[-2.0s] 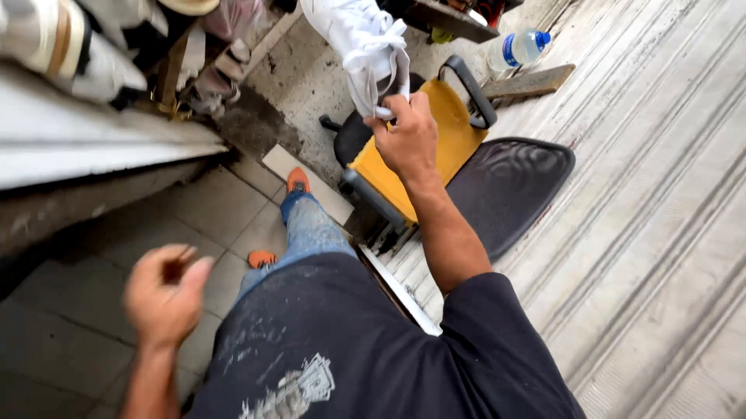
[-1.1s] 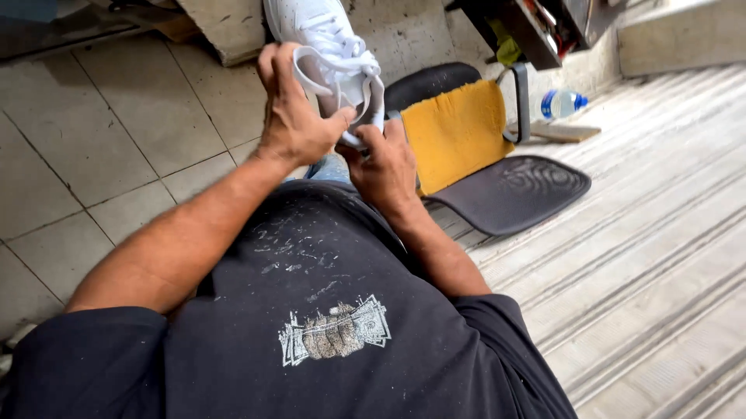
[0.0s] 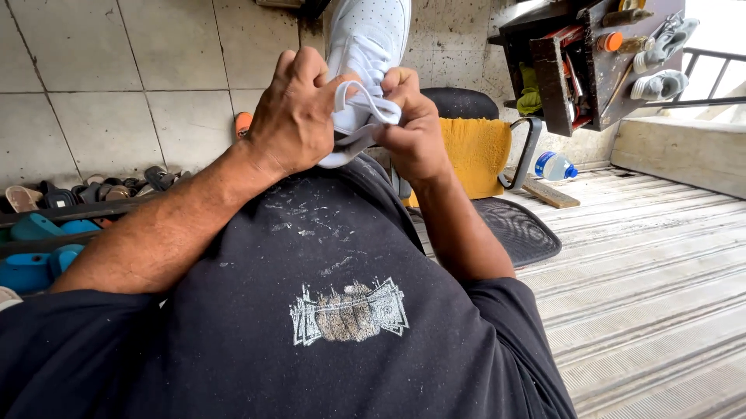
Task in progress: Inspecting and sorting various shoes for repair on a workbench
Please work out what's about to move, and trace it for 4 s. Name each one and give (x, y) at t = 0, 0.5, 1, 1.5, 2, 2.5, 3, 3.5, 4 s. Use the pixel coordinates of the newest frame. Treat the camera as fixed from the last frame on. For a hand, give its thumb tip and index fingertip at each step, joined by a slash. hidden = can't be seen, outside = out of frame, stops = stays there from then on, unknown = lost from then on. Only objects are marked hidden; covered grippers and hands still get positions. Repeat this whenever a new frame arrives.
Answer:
white sneaker: (364, 72) (358, 74) (344, 75) (323, 71) (310, 60) (205, 42) (55, 33) outside outside
left hand: (331, 91)/(349, 86) (346, 113)/(341, 94) (326, 104)/(327, 86) (278, 113)/(297, 95) (297, 113)/(307, 84) (217, 103)/(217, 74) (89, 85)/(64, 58) outside outside
right hand: (378, 131)/(387, 124) (365, 130)/(361, 114) (398, 99)/(391, 86) (366, 116)/(367, 106) (348, 117)/(340, 105) (272, 87)/(247, 37) (133, 54)/(102, 21) outside outside

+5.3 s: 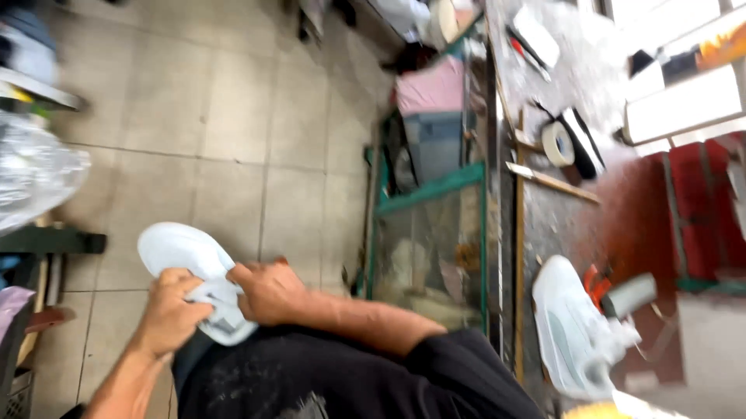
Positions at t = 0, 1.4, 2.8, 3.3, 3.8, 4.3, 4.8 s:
white sneaker: (196, 277) (228, 143) (234, 161) (245, 154) (237, 160) (230, 166) (245, 158)
left hand: (205, 305)/(214, 292) (201, 158)/(217, 162) (195, 172)/(208, 154) (202, 157)/(208, 134) (211, 173)/(204, 145) (225, 128)/(207, 142) (248, 134)/(229, 140)
right hand: (242, 293)/(236, 276) (231, 173)/(238, 150) (263, 197)/(272, 186) (270, 184)/(279, 180) (263, 175)/(280, 172) (251, 190)/(263, 171) (269, 171)/(281, 166)

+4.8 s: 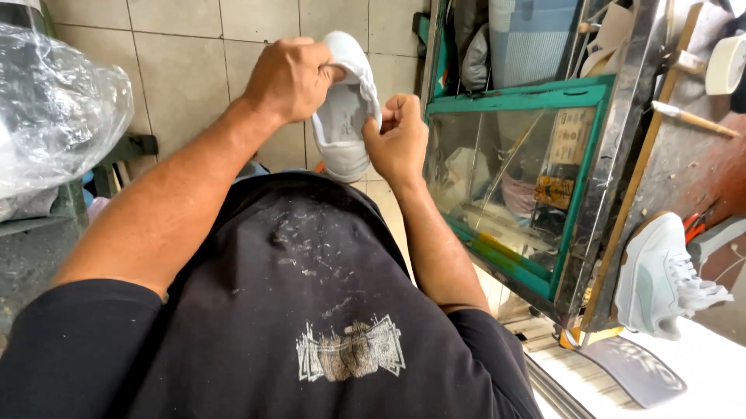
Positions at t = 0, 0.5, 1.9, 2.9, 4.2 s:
white sneaker: (346, 102) (362, 79) (368, 116) (426, 152) (469, 258)
left hand: (345, 67)/(322, 75) (386, 98)/(365, 112) (355, 147)/(341, 127) (388, 141)/(383, 128) (469, 257)/(483, 250)
right hand: (375, 120)/(391, 115) (389, 108)/(391, 96) (379, 160)/(380, 142) (420, 190)/(436, 189) (442, 282)/(469, 266)

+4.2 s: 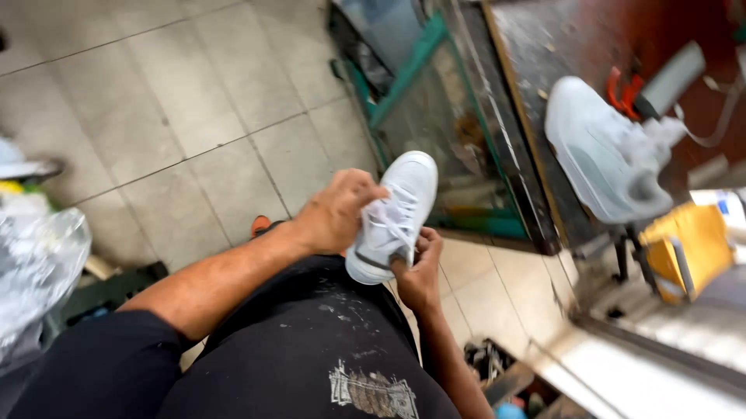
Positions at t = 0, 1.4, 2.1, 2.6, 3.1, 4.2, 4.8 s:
white sneaker: (394, 216) (306, 230) (377, 252) (459, 286) (477, 189) (677, 182) (617, 199)
white sneaker: (608, 151) (608, 151) (608, 151) (608, 151) (596, 159) outside (667, 201)
left hand: (367, 208)/(382, 197) (280, 232)/(276, 205) (358, 222)/(356, 225) (445, 315)/(437, 261) (466, 242)/(456, 175) (678, 213)/(634, 159) (516, 317)/(501, 286)
right hand: (394, 256)/(419, 229) (329, 264)/(343, 247) (383, 294)/(397, 266) (464, 343)/(480, 300) (599, 221)/(639, 203) outside (609, 259)/(659, 240)

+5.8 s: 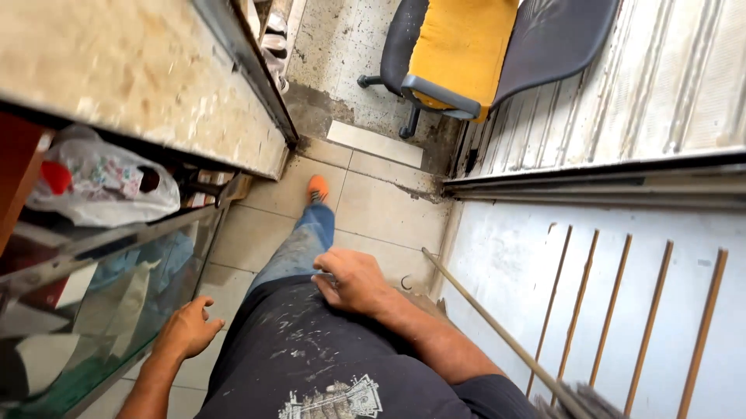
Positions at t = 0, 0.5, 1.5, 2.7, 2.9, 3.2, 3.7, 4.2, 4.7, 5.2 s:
left hand: (222, 319)/(211, 302) (265, 199)/(257, 187) (298, 186)/(287, 198) (374, 43)/(370, 57) (371, 40)/(368, 55) (347, 13)/(341, 29) (345, 11)/(339, 28) (350, 40)/(343, 54) (361, 22)/(351, 23) outside
right hand: (318, 278)/(319, 268) (394, 129)/(399, 117) outside outside outside outside unknown

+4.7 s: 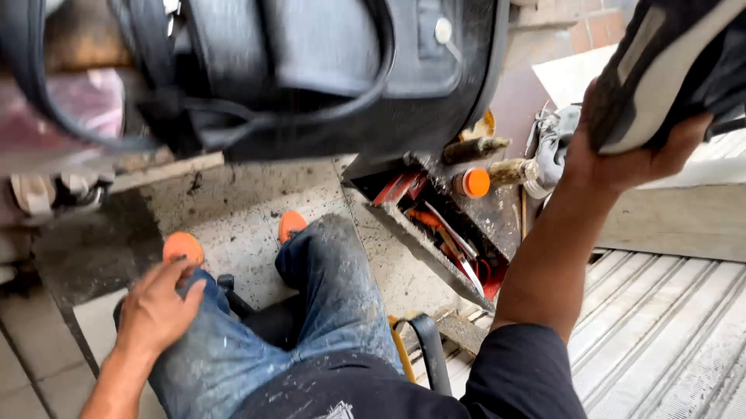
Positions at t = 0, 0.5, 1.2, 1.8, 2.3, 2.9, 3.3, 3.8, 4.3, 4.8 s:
black sneaker with white sole and teal heel: (667, 72) (332, 321) (301, 210) (307, 206) (308, 206) (307, 219) (302, 221) (300, 231) (293, 227) (286, 230)
left hand: (202, 285)/(197, 265) (267, 332)/(260, 301) (233, 215)/(232, 217) (258, 211)/(245, 208) (282, 223)/(250, 200) (273, 227)/(245, 209) (271, 233)/(242, 215) (276, 243)/(239, 218) (269, 255)/(232, 231) (268, 259)/(227, 244)
right hand: (691, 123)/(658, 60) (386, 325)/(389, 278) (338, 172)/(344, 170) (342, 169)/(345, 170) (357, 180)/(359, 182) (356, 196)/(353, 200) (352, 186)/(337, 189) (343, 211)/(327, 211) (357, 202)/(334, 196) (350, 189)/(346, 183)

